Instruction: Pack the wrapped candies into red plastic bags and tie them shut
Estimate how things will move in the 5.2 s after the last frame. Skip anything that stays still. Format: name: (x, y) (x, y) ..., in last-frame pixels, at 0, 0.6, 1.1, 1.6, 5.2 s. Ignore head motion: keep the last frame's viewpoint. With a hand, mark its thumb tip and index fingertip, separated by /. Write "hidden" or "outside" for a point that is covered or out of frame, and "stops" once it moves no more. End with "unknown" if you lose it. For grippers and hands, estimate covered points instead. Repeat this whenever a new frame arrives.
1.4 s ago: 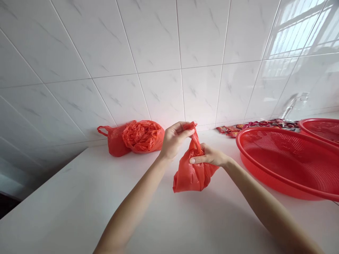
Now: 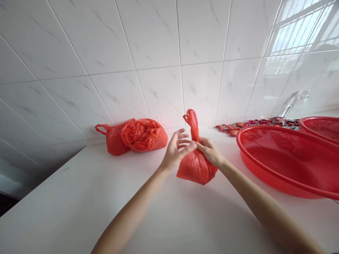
filled red plastic bag: (197, 162) (200, 164) (191, 170) (171, 172) (13, 214)
left hand: (195, 143)/(186, 130) (198, 161)/(192, 169) (188, 147)/(190, 152) (161, 144)/(163, 155) unknown
right hand: (191, 141)/(192, 147) (188, 143)/(193, 152) (180, 161)/(188, 164) (178, 177)/(183, 174) (202, 183)/(202, 185)

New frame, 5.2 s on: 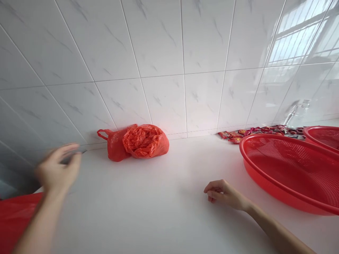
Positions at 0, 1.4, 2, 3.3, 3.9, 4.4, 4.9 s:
bundle of red plastic bags: (146, 141) (156, 146) (162, 147) (162, 145) (163, 146) (164, 140) (166, 137)
empty red plastic bag: hidden hidden hidden (176, 166) (192, 136) (204, 147) (185, 171)
right hand: (206, 194)/(206, 196) (206, 179)/(206, 183) (175, 163)/(176, 143) (175, 155)/(171, 140) (196, 132)/(194, 137) (203, 131)/(200, 136) (177, 150)/(179, 151)

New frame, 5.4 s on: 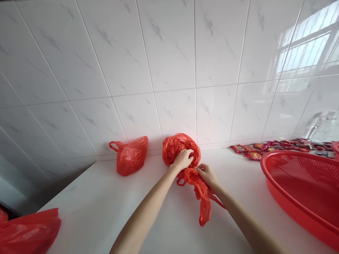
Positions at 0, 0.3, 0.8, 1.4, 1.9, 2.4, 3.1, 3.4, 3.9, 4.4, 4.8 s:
bundle of red plastic bags: (181, 151) (183, 151) (184, 151) (182, 150) (175, 152) (168, 153) (164, 155) stops
empty red plastic bag: (200, 189) (201, 189) (202, 189) (204, 191) (204, 191) (208, 190) (209, 189) (210, 199) (207, 204) (220, 201) (225, 200)
right hand: (191, 167)/(195, 171) (190, 167)/(192, 172) (193, 162)/(196, 171) (193, 164)/(197, 173) (193, 164)/(195, 173) (199, 166)/(202, 176) (203, 167)/(204, 176) (206, 168)/(204, 175) (215, 204)/(213, 197) (232, 198)/(235, 193) (239, 192)/(240, 193)

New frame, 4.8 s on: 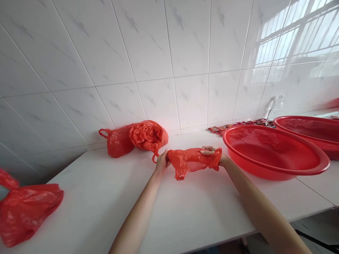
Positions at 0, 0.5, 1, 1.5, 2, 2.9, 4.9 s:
empty red plastic bag: (193, 160) (196, 155) (188, 160) (185, 162) (184, 163) (180, 158) (192, 161)
left hand: (169, 148)/(168, 157) (195, 156)/(199, 154) (172, 157)/(177, 158) (172, 170)/(178, 162) (163, 173)/(175, 164) (165, 173)/(170, 172) unknown
right hand: (201, 152)/(204, 154) (198, 150)/(197, 153) (192, 153)/(194, 160) (185, 165)/(184, 170) (188, 166)/(196, 162) (204, 156)/(195, 157) unknown

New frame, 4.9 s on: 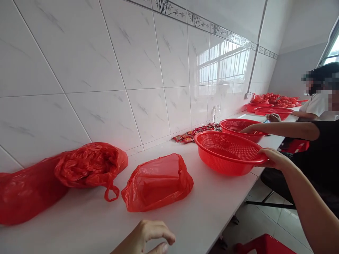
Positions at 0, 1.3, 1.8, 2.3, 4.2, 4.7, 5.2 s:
red plastic colander basket: hidden (229, 151) (230, 152) (230, 152) hidden hidden (217, 150)

